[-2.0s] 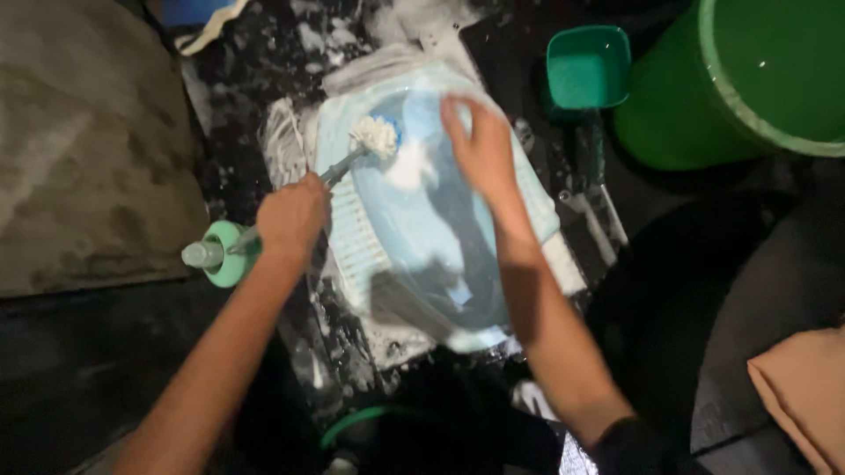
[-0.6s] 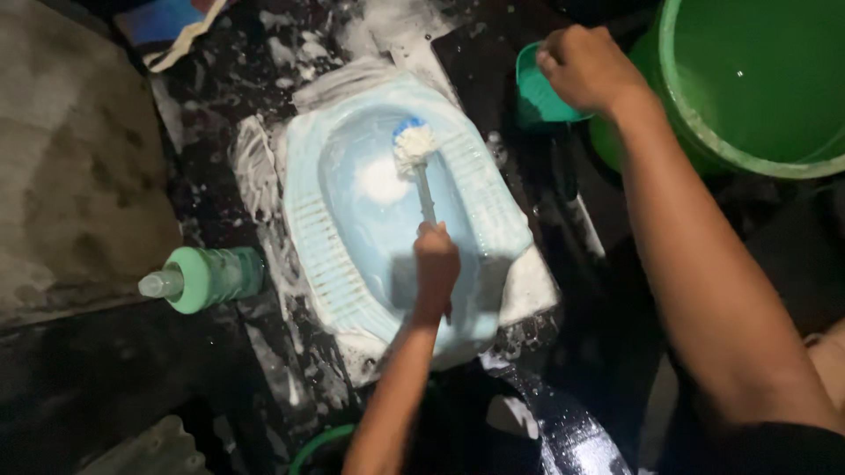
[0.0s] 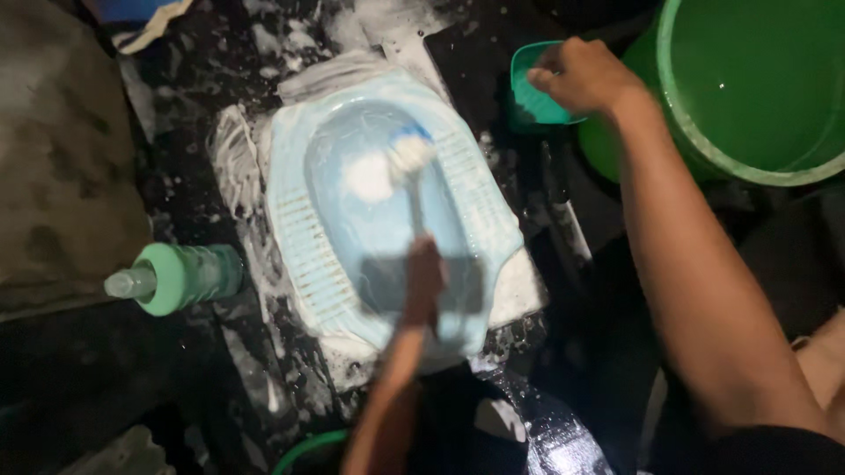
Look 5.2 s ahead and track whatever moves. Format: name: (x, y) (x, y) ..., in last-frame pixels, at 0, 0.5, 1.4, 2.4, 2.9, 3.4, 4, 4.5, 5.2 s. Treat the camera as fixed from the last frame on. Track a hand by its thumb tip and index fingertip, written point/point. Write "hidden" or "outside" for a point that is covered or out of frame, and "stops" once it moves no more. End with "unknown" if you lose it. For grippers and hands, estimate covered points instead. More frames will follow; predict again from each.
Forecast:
toilet brush with grey handle and blue-white bristles: (419, 222) (410, 208) (398, 217) (399, 300) (389, 333) (349, 270) (320, 229) (335, 284) (408, 208)
left hand: (443, 254)/(441, 246) (434, 243)/(428, 226) (418, 249)/(414, 247) (388, 317)/(387, 315) (365, 338)/(362, 328) (357, 287)/(355, 287) (322, 251)/(322, 248) (333, 300)/(326, 296) (366, 189)/(362, 196)
right hand: (533, 75)/(541, 67) (533, 78)/(547, 72) (525, 83)/(532, 68) (528, 70)/(537, 42) (547, 74)/(555, 51) (547, 82)/(558, 56) (535, 80)/(546, 72) (526, 84)/(538, 68) (405, 210)/(403, 205)

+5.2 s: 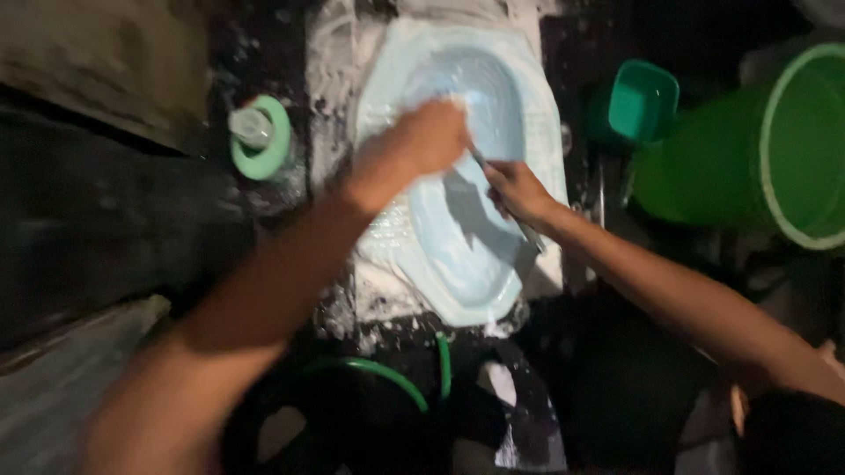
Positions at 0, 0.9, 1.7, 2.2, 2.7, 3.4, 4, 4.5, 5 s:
toilet brush with grey handle and blue-white bristles: (487, 169) (553, 228) (502, 168) (497, 139) (450, 170) (486, 168) (544, 220) (539, 222) (582, 217)
left hand: (464, 135)/(451, 141) (326, 82)/(289, 58) (328, 86)/(305, 72) (328, 85)/(306, 72) (332, 81)/(305, 70) (329, 86)/(299, 73) (334, 90)/(303, 76) (329, 95)/(301, 82) (327, 103)/(294, 84)
right hand: (481, 170)/(472, 166) (564, 226)/(554, 224) (517, 184)/(509, 170) (497, 144)/(497, 140) (465, 170)/(450, 174) (485, 180)/(475, 185) (552, 201)/(556, 207) (548, 221)/(562, 227) (571, 238)/(605, 246)

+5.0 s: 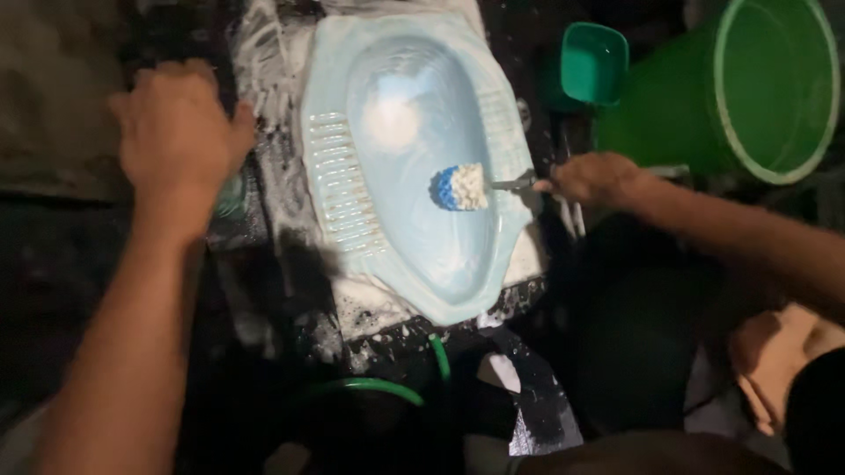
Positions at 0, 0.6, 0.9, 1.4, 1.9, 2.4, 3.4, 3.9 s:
toilet brush with grey handle and blue-white bristles: (544, 182) (539, 143) (532, 112) (468, 182) (510, 170) (522, 190) (529, 120) (545, 140)
left hand: (243, 107)/(200, 92) (242, 107)/(198, 90) (238, 108)/(199, 98) (235, 107)/(193, 93) (231, 117)/(190, 109) (236, 112)/(192, 98) stops
right hand: (536, 206)/(571, 209) (535, 152)/(566, 161) (536, 137)/(558, 140) (473, 193)/(491, 196) (493, 186)/(499, 180) (524, 195)/(527, 182) (544, 123)/(533, 112) (546, 146)/(540, 145)

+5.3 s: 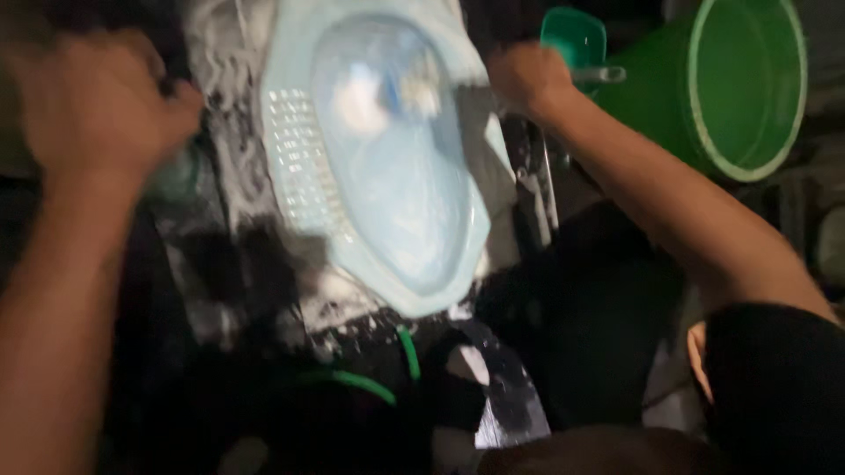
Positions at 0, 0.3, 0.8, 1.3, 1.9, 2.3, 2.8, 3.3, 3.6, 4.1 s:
toilet brush with grey handle and blue-white bristles: (499, 83) (490, 98) (418, 166) (460, 194) (430, 168) (439, 174) (481, 189) (486, 231) (416, 149) (417, 140)
right hand: (502, 114)/(510, 106) (469, 119)/(494, 122) (424, 167)/(449, 188) (455, 194)/(465, 186) (441, 185)/(460, 187) (453, 174)/(473, 180) (467, 194)/(492, 191) (473, 232)/(485, 224) (431, 169)/(459, 184) (417, 153)/(442, 160)

